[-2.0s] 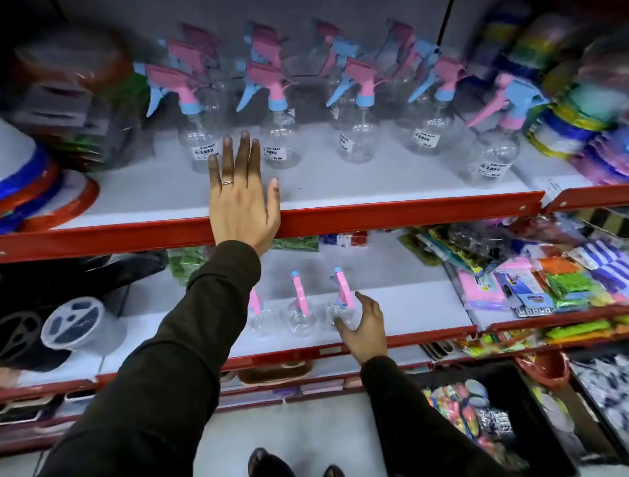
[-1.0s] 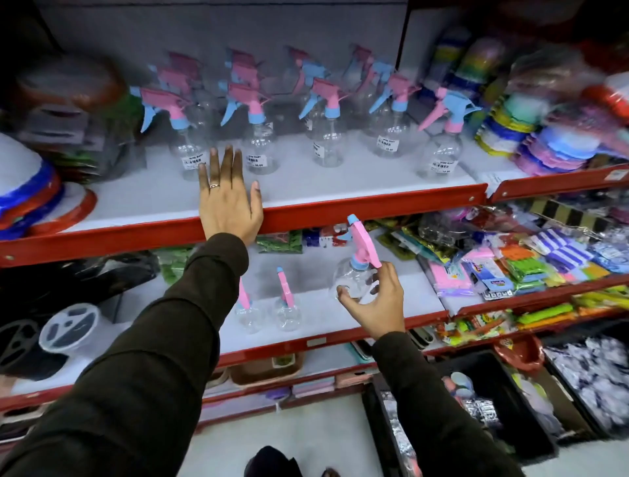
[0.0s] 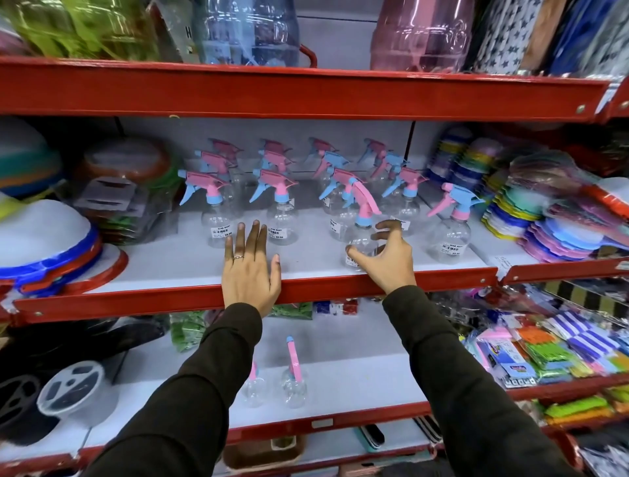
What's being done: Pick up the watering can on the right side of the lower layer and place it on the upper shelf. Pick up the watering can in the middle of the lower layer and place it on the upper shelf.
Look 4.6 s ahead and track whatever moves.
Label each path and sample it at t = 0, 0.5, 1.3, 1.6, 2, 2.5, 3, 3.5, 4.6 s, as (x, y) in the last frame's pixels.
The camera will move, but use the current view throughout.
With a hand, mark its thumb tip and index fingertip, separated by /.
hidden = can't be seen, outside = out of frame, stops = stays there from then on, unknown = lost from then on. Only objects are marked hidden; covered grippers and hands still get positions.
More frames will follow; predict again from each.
clear spray bottle with pink head: (295, 381) (295, 381) (295, 381) (295, 381) (295, 381) (295, 381) (296, 368) (295, 343) (281, 234)
left hand: (273, 256)/(259, 229) (273, 256)/(259, 229) (274, 257)/(259, 230) (273, 258)/(259, 232) (228, 264)/(213, 233) (184, 263)/(168, 236) (184, 263)/(168, 234) (185, 264)/(169, 237) (183, 265)/(169, 239)
right hand: (348, 248)/(374, 230) (343, 247)/(372, 229) (341, 246)/(370, 224) (347, 247)/(373, 229) (307, 311)/(315, 301) (285, 393)/(305, 368) (276, 384)/(301, 365) (271, 364)/(300, 337) (262, 247)/(294, 236)

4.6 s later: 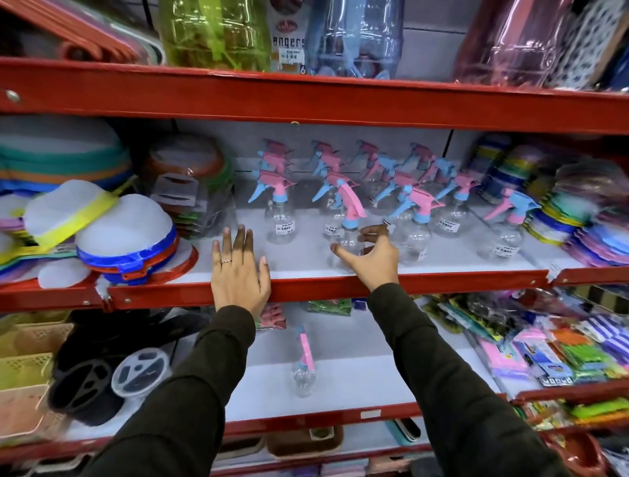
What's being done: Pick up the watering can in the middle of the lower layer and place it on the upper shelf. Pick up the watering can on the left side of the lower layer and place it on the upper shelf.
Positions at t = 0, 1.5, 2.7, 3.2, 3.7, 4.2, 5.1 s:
clear spray bottle with pink head: (305, 369) (305, 369) (304, 363) (308, 356) (306, 300) (286, 231) (281, 234)
left hand: (260, 259)/(244, 235) (263, 261)/(245, 237) (237, 260)/(224, 237) stops
right hand: (333, 245)/(360, 235) (340, 245)/(368, 227) (290, 381)/(306, 362) (291, 379)/(307, 354) (289, 328)/(307, 296) (268, 250)/(293, 228) (266, 248)/(296, 226)

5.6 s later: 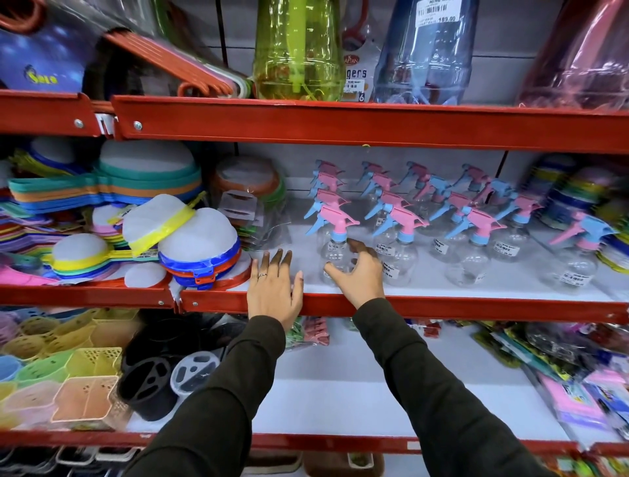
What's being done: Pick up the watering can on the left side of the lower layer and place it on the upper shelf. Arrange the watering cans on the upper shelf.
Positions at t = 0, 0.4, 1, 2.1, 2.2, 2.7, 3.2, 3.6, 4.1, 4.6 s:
left hand: (297, 274)/(285, 257) (315, 258)/(318, 267) (318, 256)/(315, 259) (398, 253)/(391, 256) (399, 252)/(392, 255) (395, 258)/(388, 254) (458, 264)/(444, 256) (472, 256)/(455, 254) (483, 259)/(461, 260) (477, 266)/(459, 258)
right hand: (326, 264)/(347, 244) (340, 265)/(351, 255) (343, 271)/(357, 252) (415, 267)/(417, 249) (414, 267)/(417, 248) (438, 268)/(437, 252) (494, 272)/(499, 255) (490, 269)/(487, 252) (490, 271)/(487, 251) (517, 276)/(511, 256)

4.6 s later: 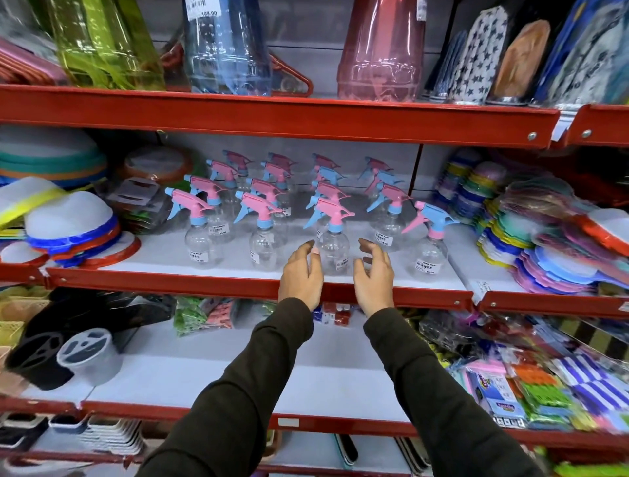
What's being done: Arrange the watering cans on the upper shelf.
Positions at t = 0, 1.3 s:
clear spray bottle with blue head: (430, 246) (402, 242)
left hand: (314, 250)/(312, 243) (396, 244)/(389, 250)
right hand: (358, 261)/(358, 242) (412, 260)/(416, 246)

